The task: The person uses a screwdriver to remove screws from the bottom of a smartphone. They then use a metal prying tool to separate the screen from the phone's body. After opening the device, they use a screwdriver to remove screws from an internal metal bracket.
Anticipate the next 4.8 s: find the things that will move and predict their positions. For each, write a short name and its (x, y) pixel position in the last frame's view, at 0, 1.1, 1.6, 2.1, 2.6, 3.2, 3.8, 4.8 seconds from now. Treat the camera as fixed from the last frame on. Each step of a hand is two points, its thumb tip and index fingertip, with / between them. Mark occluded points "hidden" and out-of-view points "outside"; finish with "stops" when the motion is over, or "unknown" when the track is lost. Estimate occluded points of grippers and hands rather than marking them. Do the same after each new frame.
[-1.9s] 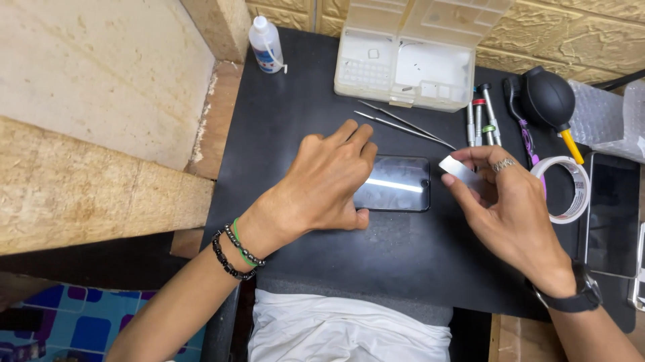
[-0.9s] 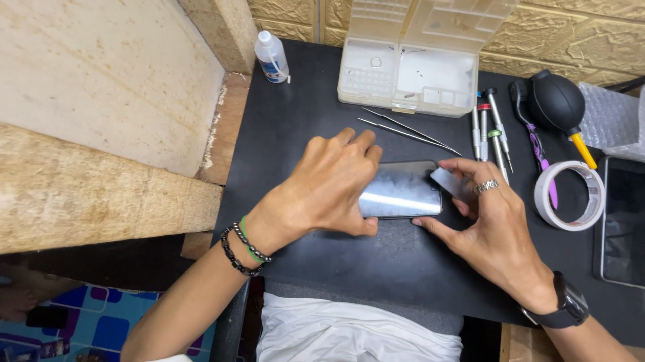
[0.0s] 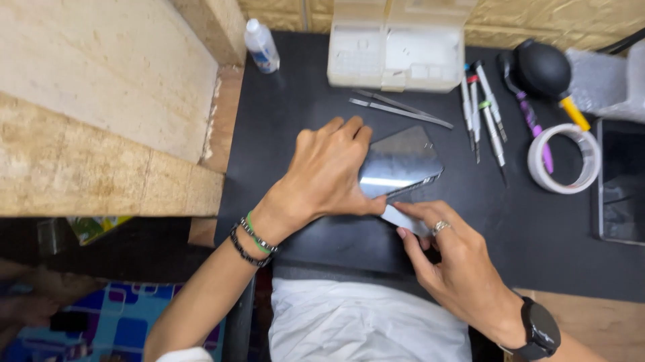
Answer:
black smartphone: (391, 168) (391, 175) (391, 174) (385, 168) (383, 167) (370, 152) (368, 135) (367, 137)
flat metal prying tool: (405, 220) (429, 206) (451, 122) (446, 107) (438, 97) (446, 93) (443, 81) (486, 131)
left hand: (385, 202)/(354, 156) (395, 189)/(358, 169) (387, 160)/(375, 155) (377, 237)/(324, 118) (372, 242)/(319, 114) (334, 204)/(316, 74) (319, 118)/(333, 82) (332, 118)/(331, 74)
right hand: (403, 232)/(396, 206) (427, 216)/(429, 202) (433, 139)/(428, 111) (425, 120)/(419, 111) (420, 111)/(415, 104) (424, 104)/(421, 101) (427, 97)/(424, 84) (460, 140)/(474, 123)

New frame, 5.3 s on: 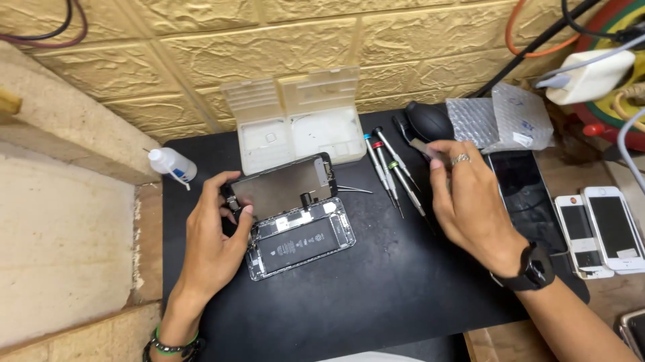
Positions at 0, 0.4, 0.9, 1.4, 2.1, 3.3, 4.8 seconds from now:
flat metal prying tool: (425, 150) (394, 125) (394, 130) (400, 157) hidden (406, 160) (406, 160)
red-capped screwdriver: (388, 175) (388, 175) (388, 175) (388, 175) (370, 166) (374, 196) (378, 204)
left hand: (248, 207)/(239, 177) (244, 207)/(230, 177) (240, 204)/(229, 181) (233, 197)/(227, 183) (230, 199)/(230, 178) (216, 195)/(208, 185) unknown
right hand: (437, 160)/(429, 145) (403, 138)/(399, 122) (399, 139)/(401, 128) (408, 163)/(415, 144) (381, 160)/(385, 142) (389, 189)/(396, 169) (385, 194)/(386, 181)

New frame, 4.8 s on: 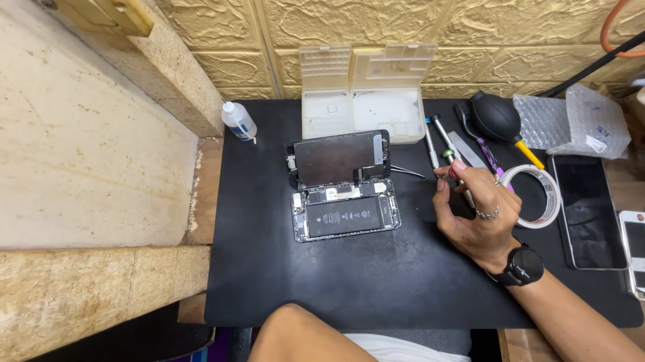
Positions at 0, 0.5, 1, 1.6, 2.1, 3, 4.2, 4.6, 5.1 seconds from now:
red-capped screwdriver: (450, 175) (449, 173) (442, 135) (395, 157) (390, 158) (403, 179) (399, 183) (390, 181) (376, 178)
right hand: (444, 176)/(452, 159) (442, 174)/(456, 151) (421, 154)/(466, 112) (375, 169)/(414, 137) (366, 164)/(399, 145) (411, 181)/(397, 177) (420, 170)/(387, 190) (410, 167)/(378, 186) (368, 188)/(379, 170)

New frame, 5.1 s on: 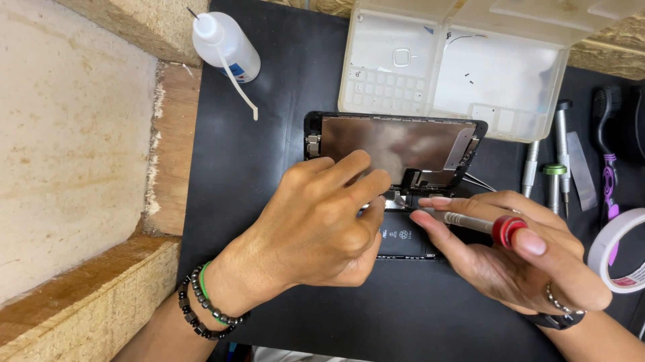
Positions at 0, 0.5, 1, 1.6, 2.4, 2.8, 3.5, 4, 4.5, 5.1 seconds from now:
red-capped screwdriver: (466, 220) (458, 230) (461, 228) (467, 228) (474, 229) (466, 228) (484, 208) (478, 212) (447, 240) (469, 228)
left hand: (365, 213)/(347, 225) (319, 181)/(349, 169) (324, 184)/(344, 175) (324, 178)/(349, 166) (360, 219)/(357, 220) (367, 216)/(348, 227) (363, 216)/(346, 228) stops
right hand: (443, 225)/(487, 226) (419, 230)/(496, 241) (482, 243)/(461, 219) (423, 233)/(489, 236) (442, 227)/(497, 232) (431, 224)/(526, 242) (442, 206)/(542, 207) (439, 209)/(550, 218) (405, 238)/(451, 225) (439, 231)/(527, 244)

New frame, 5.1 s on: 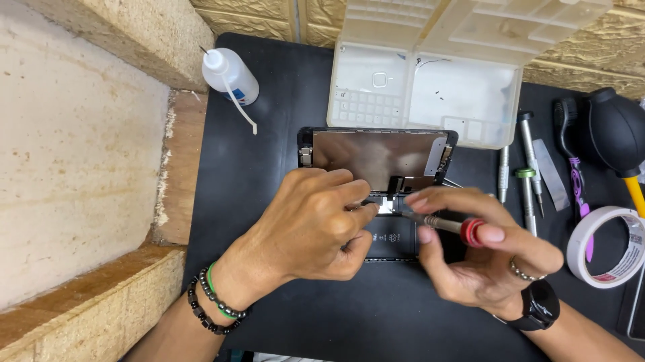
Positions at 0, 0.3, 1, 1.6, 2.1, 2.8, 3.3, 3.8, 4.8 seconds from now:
red-capped screwdriver: (441, 222) (441, 219) (440, 222) (450, 212) (445, 215) (432, 231) (438, 224) (439, 228) (449, 217)
right hand: (418, 229)/(486, 231) (416, 227)/(488, 227) (413, 221)/(486, 229) (419, 215)/(499, 210) (415, 209)/(478, 205) (402, 230)/(433, 220) (416, 226)/(483, 236) (414, 228)/(483, 237) (419, 212)/(465, 218)

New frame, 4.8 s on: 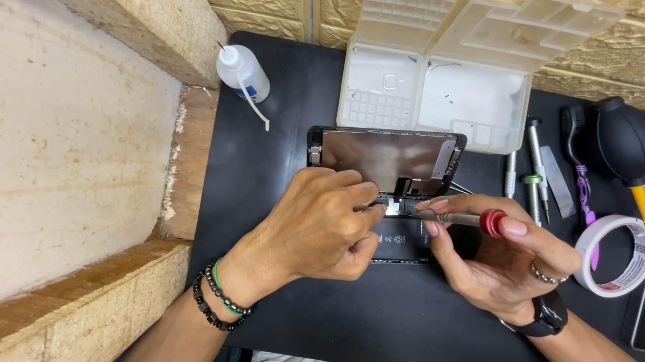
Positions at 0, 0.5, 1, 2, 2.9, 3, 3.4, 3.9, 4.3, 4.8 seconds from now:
red-capped screwdriver: (457, 218) (442, 232) (447, 220) (435, 217) (444, 227) (448, 223) (459, 211) (468, 209) (456, 200) (444, 208)
left hand: (360, 221)/(344, 229) (358, 216)/(343, 228) (314, 179)/(335, 188) (311, 180)/(325, 202) (314, 177)/(315, 201) (314, 177)/(315, 202) (318, 178)/(319, 201) stops
right hand: (426, 213)/(473, 220) (411, 232)/(451, 230) (424, 224)/(490, 225) (414, 220)/(479, 215) (416, 217)/(471, 225) (417, 213)/(471, 215) (421, 207)/(471, 195) (420, 204)/(441, 206) (419, 195)/(485, 183) (452, 206)/(432, 206)

